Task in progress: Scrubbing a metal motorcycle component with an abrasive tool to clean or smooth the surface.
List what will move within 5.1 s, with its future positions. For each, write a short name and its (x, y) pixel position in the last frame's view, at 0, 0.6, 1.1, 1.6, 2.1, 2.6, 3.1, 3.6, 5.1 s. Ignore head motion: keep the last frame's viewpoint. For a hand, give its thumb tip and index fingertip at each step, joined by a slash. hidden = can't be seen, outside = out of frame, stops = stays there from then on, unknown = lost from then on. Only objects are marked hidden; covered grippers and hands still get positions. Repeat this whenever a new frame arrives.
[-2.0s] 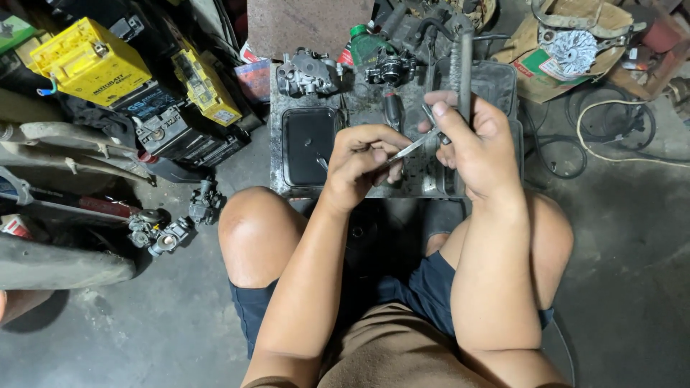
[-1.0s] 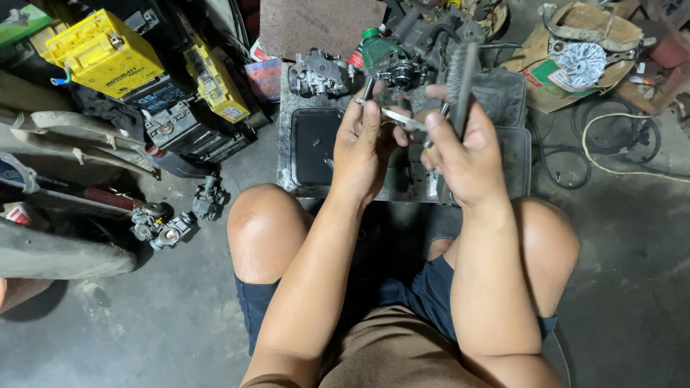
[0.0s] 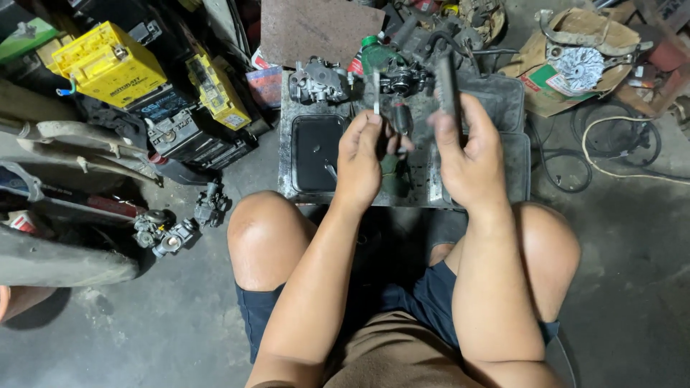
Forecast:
dark-handled wire brush: (450, 106) (432, 117) (422, 127) (437, 120) (434, 134) (470, 100) (496, 106) (501, 107) (455, 110)
curved metal bracket with pins: (377, 106) (395, 123) (393, 135) (407, 130) (401, 134) (418, 120) (447, 131) (447, 135) (417, 135)
left hand: (373, 117)/(387, 135) (379, 127)/(380, 170) (382, 128)/(381, 166) (397, 137)/(385, 163) (397, 138)/(386, 163) (410, 143)/(395, 165) (434, 156)/(425, 158) (432, 165)/(434, 151) (415, 153)/(409, 151)
right hand: (442, 114)/(436, 98) (429, 117)/(438, 146) (422, 129)/(435, 150) (436, 121)/(448, 143) (434, 136)/(446, 152) (476, 100)/(469, 124) (459, 115)/(461, 130) (467, 109)/(464, 113) (441, 126)/(460, 77)

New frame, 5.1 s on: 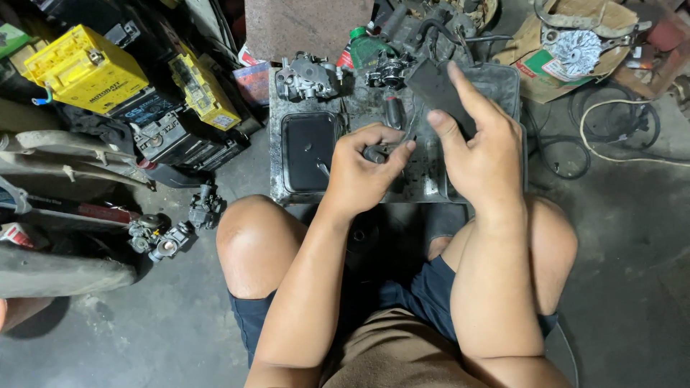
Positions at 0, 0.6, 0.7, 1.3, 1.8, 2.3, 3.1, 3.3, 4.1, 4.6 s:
dark-handled wire brush: (447, 102) (443, 109) (455, 99) (440, 108) (440, 102) (438, 108) (472, 99) (480, 103) (522, 108) (634, 103)
curved metal bracket with pins: (410, 129) (407, 130) (413, 134) (406, 129) (406, 129) (408, 128) (428, 127) (430, 133) (458, 136) (537, 130)
left hand: (408, 149)/(402, 147) (403, 149)/(398, 151) (408, 155)/(403, 154) (403, 140)/(404, 145) (402, 141)/(404, 144) (405, 142)/(408, 150) (418, 159)/(417, 157) (415, 165)/(418, 162) (411, 162)/(418, 121) (286, 128)/(279, 118)
right hand: (433, 119)/(452, 67) (427, 123)/(447, 81) (441, 116)/(460, 74) (424, 114)/(437, 78) (422, 108)/(439, 73) (419, 116)/(434, 83) (466, 95)/(440, 87) (443, 104)/(444, 92) (489, 98)/(488, 114) (602, 81)/(591, 106)

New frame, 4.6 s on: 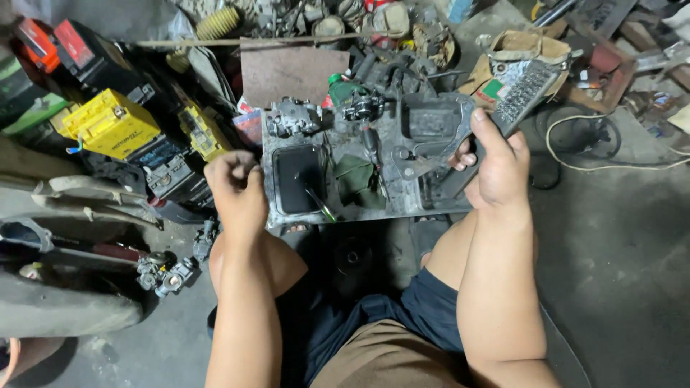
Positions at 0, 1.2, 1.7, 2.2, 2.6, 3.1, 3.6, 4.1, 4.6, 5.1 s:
dark-handled wire brush: (505, 121) (410, 140) (409, 149) (393, 144) (394, 141) (393, 149) (398, 150) (393, 150) (385, 155) (381, 152)
curved metal bracket with pins: (445, 149) (356, 149) (330, 152) (331, 155) (343, 164) (353, 166) (350, 158) (343, 161) (337, 166) (336, 162)
left hand: (257, 169)/(250, 162) (321, 144)/(339, 143) (316, 154)/(336, 159) (309, 150)/(330, 163) (327, 158)/(341, 173) (338, 160)/(358, 170) (335, 159)/(352, 173) (323, 163)/(343, 172) (343, 169)/(345, 181) (334, 167)/(343, 166)
right hand: (478, 108)/(478, 126) (398, 136)/(388, 147) (394, 141)/(388, 149) (373, 141)/(369, 143) (366, 148)/(368, 145) (358, 157)/(363, 154) (369, 156)/(371, 146) (371, 158)/(372, 148) (353, 166)/(357, 152) (349, 160)/(354, 148)

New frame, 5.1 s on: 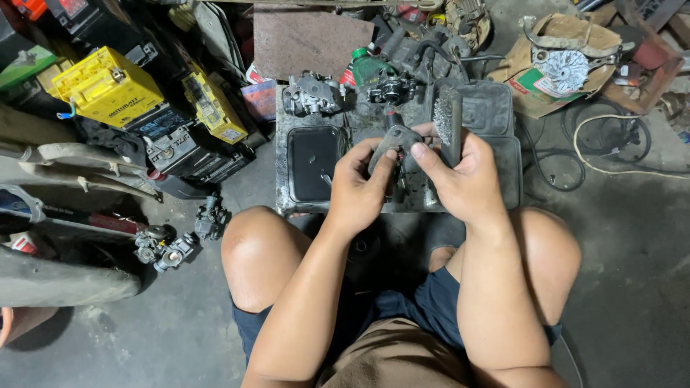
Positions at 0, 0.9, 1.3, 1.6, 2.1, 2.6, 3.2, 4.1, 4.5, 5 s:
dark-handled wire brush: (450, 140) (453, 133) (454, 133) (466, 127) (443, 133) (442, 140) (466, 128) (420, 121) (402, 123) (399, 123)
curved metal bracket with pins: (392, 147) (393, 143) (393, 141) (387, 136) (391, 146) (395, 144) (415, 132) (390, 124) (385, 130) (384, 131)
left hand: (390, 152)/(400, 152) (388, 155)/(401, 143) (385, 153)/(400, 142) (382, 153)/(396, 140) (399, 150)/(401, 152) (394, 152)/(403, 151) (399, 153)/(413, 144) (375, 140)/(397, 169) (371, 142)/(393, 173) (376, 141)/(390, 171)
right hand: (409, 146)/(415, 131) (418, 142)/(418, 129) (416, 139)/(418, 123) (429, 129)/(431, 109) (412, 138)/(410, 126) (414, 141)/(414, 131) (450, 117)/(441, 119) (425, 144)/(426, 89) (408, 144)/(404, 98) (404, 142)/(401, 96)

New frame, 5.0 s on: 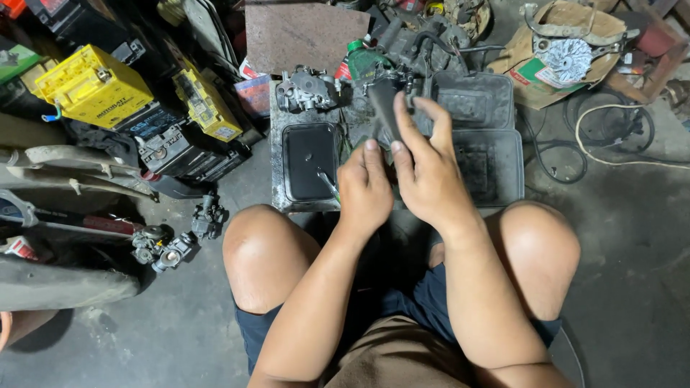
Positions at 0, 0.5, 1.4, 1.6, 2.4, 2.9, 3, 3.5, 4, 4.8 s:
dark-handled wire brush: (392, 124) (390, 122) (420, 147) (418, 148) (419, 151) (418, 144) (415, 146) (413, 153) (432, 134) (459, 110)
curved metal bracket with pins: (377, 131) (372, 128) (389, 150) (390, 150) (390, 153) (392, 151) (393, 153) (392, 157) (400, 147) (406, 134)
left hand: (370, 143)/(385, 173) (363, 139)/(382, 172) (389, 156)/(376, 171) (391, 155)/(376, 168) (391, 157)/(377, 169) stops
right hand: (398, 142)/(394, 96) (399, 141)/(391, 92) (424, 163)/(411, 122) (424, 166)/(409, 128) (424, 168)/(410, 130) (424, 163)/(409, 121) (422, 163)/(409, 123) (419, 171)/(405, 133) (433, 155)/(426, 111) (452, 123)/(460, 87)

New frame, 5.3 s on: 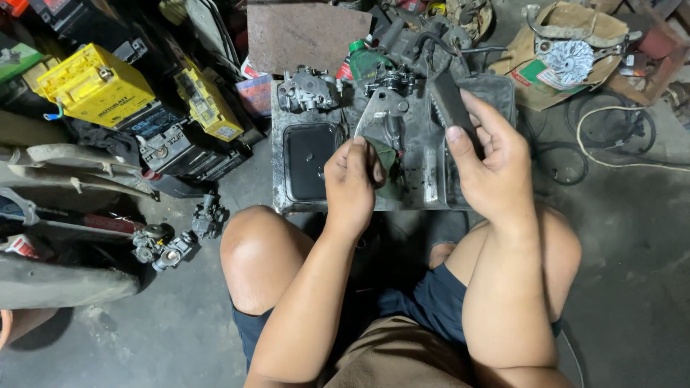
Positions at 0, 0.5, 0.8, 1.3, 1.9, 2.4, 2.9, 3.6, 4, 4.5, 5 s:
dark-handled wire brush: (456, 116) (414, 136) (405, 137) (419, 139) (418, 135) (409, 143) (408, 143) (414, 140) (410, 138) (415, 135) (443, 117)
curved metal bracket with pins: (374, 114) (376, 132) (375, 136) (383, 142) (385, 145) (382, 150) (383, 149) (386, 147) (386, 148) (389, 147) (404, 140)
left hand: (358, 136)/(372, 172) (372, 144)/(387, 180) (374, 146)/(381, 180) (380, 148)/(368, 168) (388, 151)/(379, 149) (386, 151)/(377, 147) (386, 154)/(381, 149) (385, 157)/(381, 154) (385, 158)/(380, 154) (386, 158)/(382, 151) (395, 158)/(389, 156)
right hand: (448, 128)/(457, 89) (407, 151)/(416, 119) (398, 151)/(402, 130) (413, 150)/(416, 133) (413, 145)/(417, 128) (404, 156)/(406, 139) (402, 157)/(403, 137) (408, 146)/(410, 133) (405, 150)/(408, 134) (410, 146)/(411, 129) (440, 126)/(451, 103)

